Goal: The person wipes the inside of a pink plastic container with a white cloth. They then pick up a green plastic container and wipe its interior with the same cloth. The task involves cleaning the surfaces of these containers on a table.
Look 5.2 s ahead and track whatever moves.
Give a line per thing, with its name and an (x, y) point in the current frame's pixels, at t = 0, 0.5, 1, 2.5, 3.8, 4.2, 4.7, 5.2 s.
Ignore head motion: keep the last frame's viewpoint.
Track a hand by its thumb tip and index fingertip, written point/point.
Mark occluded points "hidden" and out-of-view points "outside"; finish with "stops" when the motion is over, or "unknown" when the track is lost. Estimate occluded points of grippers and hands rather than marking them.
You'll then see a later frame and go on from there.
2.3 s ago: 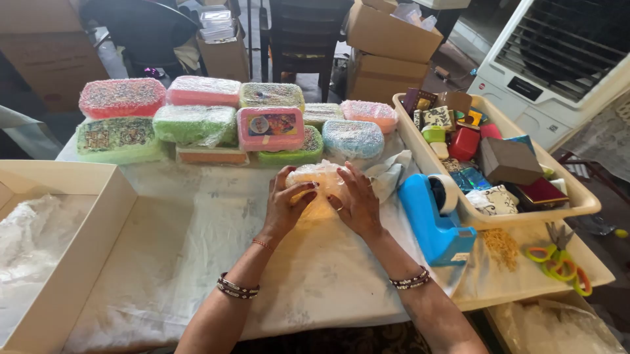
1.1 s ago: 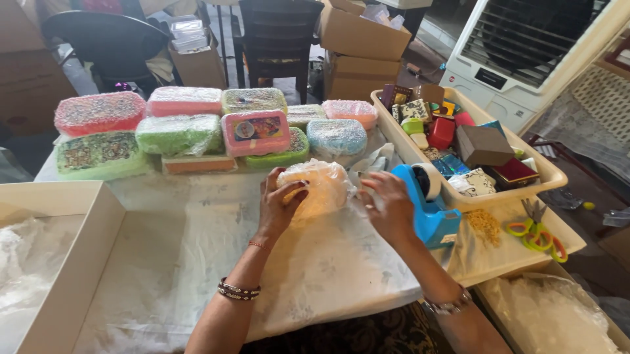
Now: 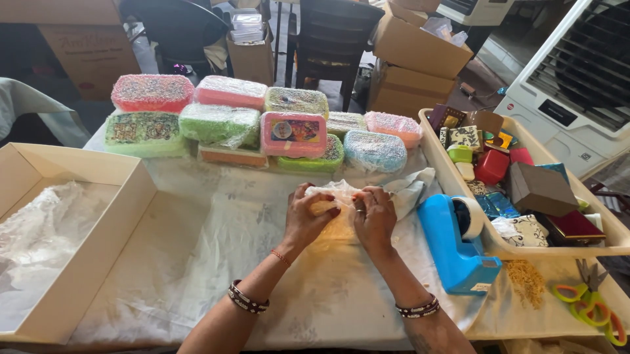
left hand: (337, 212)/(329, 198) (338, 211)/(334, 176) (336, 208)/(342, 197) (331, 201)/(334, 193) (340, 213)/(336, 200) (337, 207)/(336, 198) (333, 208)/(331, 202) (332, 208)/(330, 202)
right hand: (356, 198)/(356, 196) (350, 201)/(350, 199) (351, 202)/(350, 196) (345, 222)/(349, 218) (343, 206)/(342, 195) (340, 203)/(344, 203) (370, 194)/(367, 193) (513, 251)/(515, 249)

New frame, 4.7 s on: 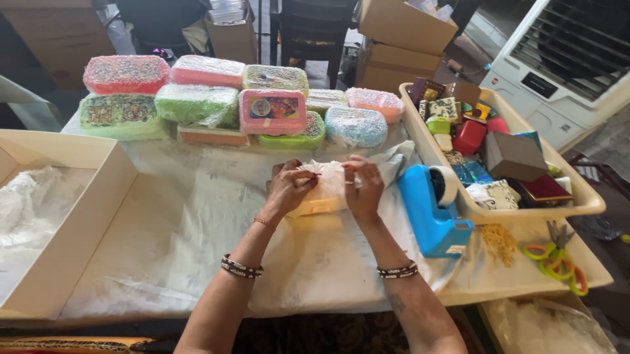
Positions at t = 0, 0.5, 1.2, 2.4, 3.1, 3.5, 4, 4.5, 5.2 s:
strip of clear tape: hidden hidden (455, 197) (469, 234) (376, 187) (320, 159) hidden hidden hidden
right hand: (348, 165)/(346, 165) (483, 212)/(485, 211) (458, 206)/(457, 211) (468, 244)/(468, 249) (476, 236)/(474, 235) (335, 159)/(329, 159) (322, 175)/(325, 184) (320, 180)/(331, 183) (331, 200)/(341, 208)

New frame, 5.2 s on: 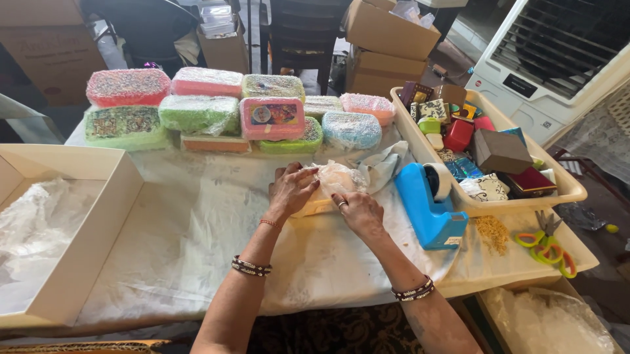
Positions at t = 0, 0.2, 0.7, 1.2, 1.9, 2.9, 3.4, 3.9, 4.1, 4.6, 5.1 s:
orange lunch box in clear plastic wrap: (327, 191) (328, 191) (326, 188) (322, 185) (325, 161) (332, 190) (332, 186) (333, 186) (332, 186) (330, 185) (328, 176)
left hand: (318, 184)/(316, 172) (318, 183)/(316, 172) (320, 181)/(318, 170) (301, 165)/(283, 153) (315, 167)/(286, 139) (313, 164)/(310, 155) (313, 163)/(310, 157) (326, 174)/(325, 160) (323, 173)/(325, 162) (328, 174)/(311, 148) (333, 191)/(333, 162)
right hand: (333, 196)/(343, 204) (338, 196)/(345, 201) (350, 169)/(352, 171) (354, 164)/(355, 172) (394, 154)/(374, 150) (347, 170)/(340, 161) (344, 172)/(340, 162) (345, 168)/(342, 161) (344, 169)/(342, 162) (345, 172)/(345, 158) (360, 172)/(373, 149)

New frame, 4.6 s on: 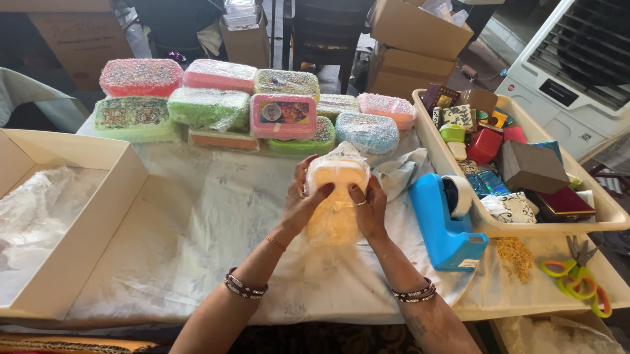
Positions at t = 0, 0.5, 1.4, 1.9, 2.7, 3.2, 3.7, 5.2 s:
orange lunch box in clear plastic wrap: (336, 197) (333, 189) (329, 179) (327, 180) (302, 170) (315, 200) (327, 207) (334, 215)
left hand: (333, 186)/(318, 156) (337, 205)/(338, 175) (330, 188)/(333, 164) (327, 186)/(327, 164) (297, 163)/(289, 143) (303, 175)/(302, 160) (320, 187)/(320, 167) (336, 202)/(337, 177)
right hand: (352, 184)/(354, 169) (367, 187)/(384, 163) (347, 187)/(343, 179) (340, 193)/(352, 175) (339, 193)/(341, 174) (357, 183)/(358, 173) (348, 195)/(363, 171) (366, 187)/(368, 186)

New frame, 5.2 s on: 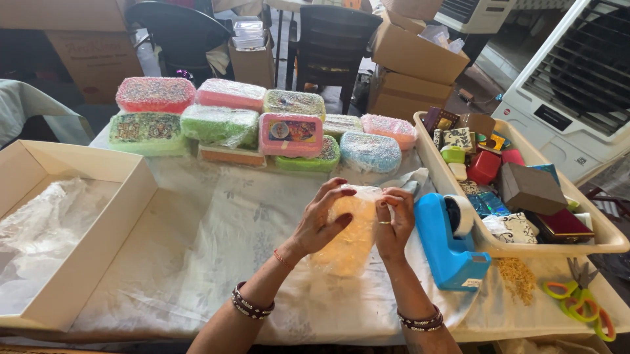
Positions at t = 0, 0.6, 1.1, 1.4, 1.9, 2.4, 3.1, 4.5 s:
orange lunch box in clear plastic wrap: (348, 230) (331, 218) (326, 216) (330, 218) (331, 220) (330, 221) (328, 221) (334, 230)
strip of clear tape: hidden hidden hidden hidden (473, 229) (482, 235) (483, 263) (339, 189)
left hand: (350, 217)/(352, 192) (320, 199)/(316, 180) (315, 193)/(310, 176) (319, 194)/(315, 177) (320, 196)/(316, 179) (319, 195)/(315, 179) (319, 196)/(314, 180) (333, 210)/(334, 187)
right hand: (378, 202)/(380, 202) (379, 198)/(379, 193) (417, 222)/(419, 219) (492, 242)/(495, 244) (478, 240)/(475, 242) (499, 250)/(496, 249) (483, 272)/(484, 278) (338, 195)/(351, 202)

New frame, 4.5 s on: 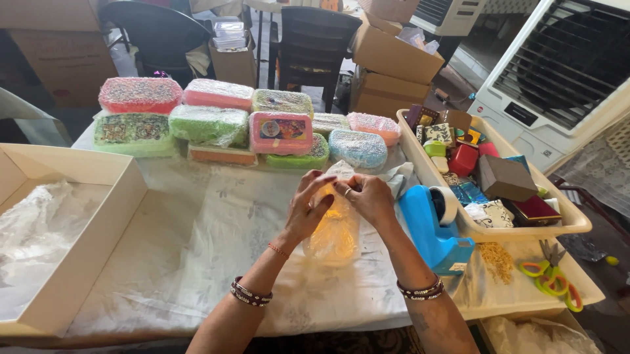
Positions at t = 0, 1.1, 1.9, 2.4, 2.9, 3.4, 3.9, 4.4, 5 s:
orange lunch box in clear plastic wrap: (333, 218) (315, 190) (354, 172) (369, 164) (341, 169) (360, 167) (382, 121) (353, 127) (358, 128)
left hand: (332, 198)/(332, 177) (278, 173)/(277, 166) (328, 188)/(307, 166) (318, 187)/(304, 170) (317, 180)/(300, 169) (326, 191)/(315, 178) (337, 210)/(335, 198) (338, 211)/(336, 200) (332, 207)/(330, 197)
right hand: (336, 185)/(348, 192) (346, 204)/(344, 170) (377, 175)/(371, 172) (389, 173)/(378, 172) (364, 180)/(356, 179) (386, 174)/(379, 169) (404, 130)/(398, 133) (371, 138)/(384, 140) (345, 192)/(350, 194)

